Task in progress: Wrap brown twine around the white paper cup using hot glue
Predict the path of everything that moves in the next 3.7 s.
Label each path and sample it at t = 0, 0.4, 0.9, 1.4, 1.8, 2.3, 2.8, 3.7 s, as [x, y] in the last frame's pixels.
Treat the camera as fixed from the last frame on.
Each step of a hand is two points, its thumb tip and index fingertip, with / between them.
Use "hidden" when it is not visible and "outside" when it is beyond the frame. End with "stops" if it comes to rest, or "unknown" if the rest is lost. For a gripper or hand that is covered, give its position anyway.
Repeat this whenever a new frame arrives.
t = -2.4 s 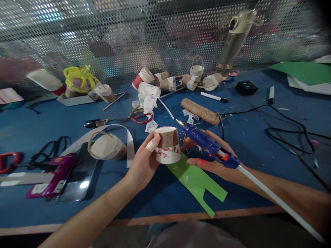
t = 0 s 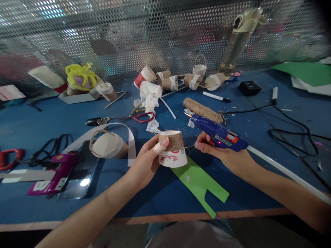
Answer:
twine-wrapped white paper cup: [172, 149] [174, 150] [175, 152] [178, 153] [179, 155] [179, 152] [171, 150] [164, 142]
blue hot glue gun: [217, 134] [216, 133] [219, 134] [215, 136] [215, 137] [213, 139] [212, 137] [232, 154]
left hand: [170, 138]/[175, 135] [169, 139]/[177, 137] [169, 140]/[179, 137] [171, 143]/[180, 139] [172, 146]/[181, 142] [171, 138]/[179, 133] [165, 134]/[176, 136] [152, 126]/[167, 128]
right hand: [195, 144]/[202, 145] [193, 147]/[201, 147] [194, 146]/[200, 146] [193, 150]/[201, 146] [193, 151]/[200, 147] [192, 154]/[202, 145] [199, 145]/[202, 141] [203, 158]/[212, 155]

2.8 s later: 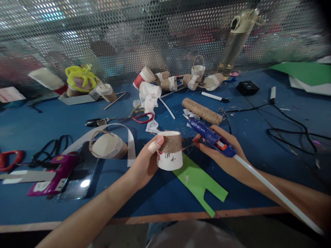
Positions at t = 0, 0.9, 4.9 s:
twine-wrapped white paper cup: [170, 150] [163, 142] [164, 143]
blue hot glue gun: [210, 136] [230, 153] [226, 147]
left hand: [164, 134]/[175, 136] [152, 126]/[167, 128] [150, 130]/[160, 128]
right hand: [198, 145]/[201, 141] [201, 157]/[210, 154] [202, 151]/[206, 151]

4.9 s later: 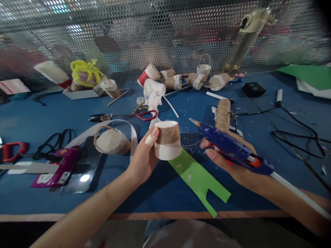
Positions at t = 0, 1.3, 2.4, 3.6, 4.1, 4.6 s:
twine-wrapped white paper cup: [168, 141] [170, 142] [177, 149] [179, 151] [166, 138] [164, 137]
blue hot glue gun: [231, 147] [225, 144] [219, 140] [219, 142] [222, 139] [224, 158]
left hand: [155, 127]/[164, 125] [166, 132]/[169, 128] [170, 134]/[180, 135] [182, 146]/[182, 137] [158, 130]/[168, 127] [152, 127]/[166, 123]
right hand: [206, 151]/[210, 150] [201, 149]/[205, 146] [198, 148]/[205, 147] [197, 151]/[203, 147] [201, 147]/[204, 145] [205, 159]/[216, 163]

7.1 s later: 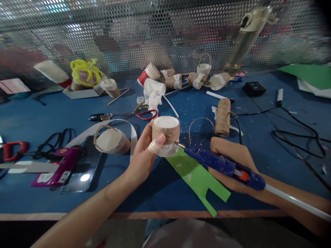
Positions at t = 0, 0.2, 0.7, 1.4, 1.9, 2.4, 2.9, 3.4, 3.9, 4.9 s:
twine-wrapped white paper cup: [166, 136] [165, 136] [167, 137] [169, 137] [166, 136] [167, 136] [166, 136] [176, 142] [176, 142] [174, 145]
blue hot glue gun: [222, 165] [223, 163] [222, 167] [220, 165] [221, 160] [222, 163] [220, 157] [221, 141] [220, 142] [226, 139]
left hand: [162, 134]/[164, 121] [157, 131]/[165, 122] [162, 133]/[166, 123] [162, 131]/[170, 123] [155, 127]/[167, 123] [156, 128]/[167, 122] [154, 124]/[166, 123] [168, 131]/[177, 131] [171, 133]/[174, 134] [172, 134]/[177, 132]
right hand: [207, 163]/[223, 165] [209, 159]/[225, 163] [210, 160]/[223, 165] [207, 164]/[222, 166] [208, 159]/[224, 163] [208, 158]/[224, 163] [207, 158]/[222, 162] [198, 153]/[202, 138] [196, 158]/[205, 150] [199, 149]/[209, 146]

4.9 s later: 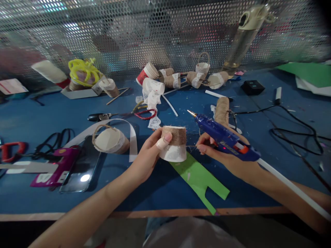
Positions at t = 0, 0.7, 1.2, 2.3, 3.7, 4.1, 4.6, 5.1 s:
twine-wrapped white paper cup: [173, 143] [174, 144] [176, 146] [177, 147] [172, 142] [167, 143] [163, 134] [161, 132]
blue hot glue gun: [224, 137] [230, 136] [226, 135] [220, 135] [214, 141] [221, 130] [232, 165] [234, 142]
left hand: [171, 133]/[176, 131] [173, 133]/[178, 130] [173, 134]/[179, 131] [171, 135]/[180, 134] [165, 131]/[176, 129] [157, 130]/[172, 129] [155, 124]/[167, 125] [150, 121]/[163, 121]
right hand: [198, 147]/[207, 144] [199, 146]/[212, 146] [197, 145]/[206, 145] [196, 144]/[207, 144] [197, 149]/[201, 142] [203, 136]/[206, 133] [204, 165]/[206, 160] [210, 144]/[211, 140]

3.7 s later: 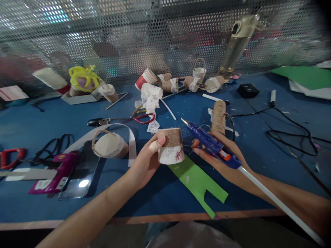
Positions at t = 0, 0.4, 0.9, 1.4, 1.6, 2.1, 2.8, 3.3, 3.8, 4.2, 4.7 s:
twine-wrapped white paper cup: [170, 146] [166, 148] [161, 138] [159, 137] [161, 139] stops
blue hot glue gun: [212, 144] [218, 133] [229, 168] [231, 145] [225, 151] [220, 168] [217, 166] [217, 167] [214, 161] [216, 166] [214, 162]
left hand: [164, 136]/[174, 133] [156, 135]/[170, 133] [154, 129]/[166, 129] [149, 126]/[161, 125] [152, 131]/[163, 127] [159, 138]/[164, 126] [161, 138]/[162, 127] [160, 137]/[164, 125] [157, 136]/[164, 125] [159, 135]/[165, 124] [157, 134]/[163, 126]
right hand: [195, 152]/[199, 146] [201, 139]/[203, 136] [202, 169]/[203, 164] [207, 147]/[208, 144] [202, 152]/[210, 154] [202, 164]/[216, 168] [205, 161]/[217, 165] stops

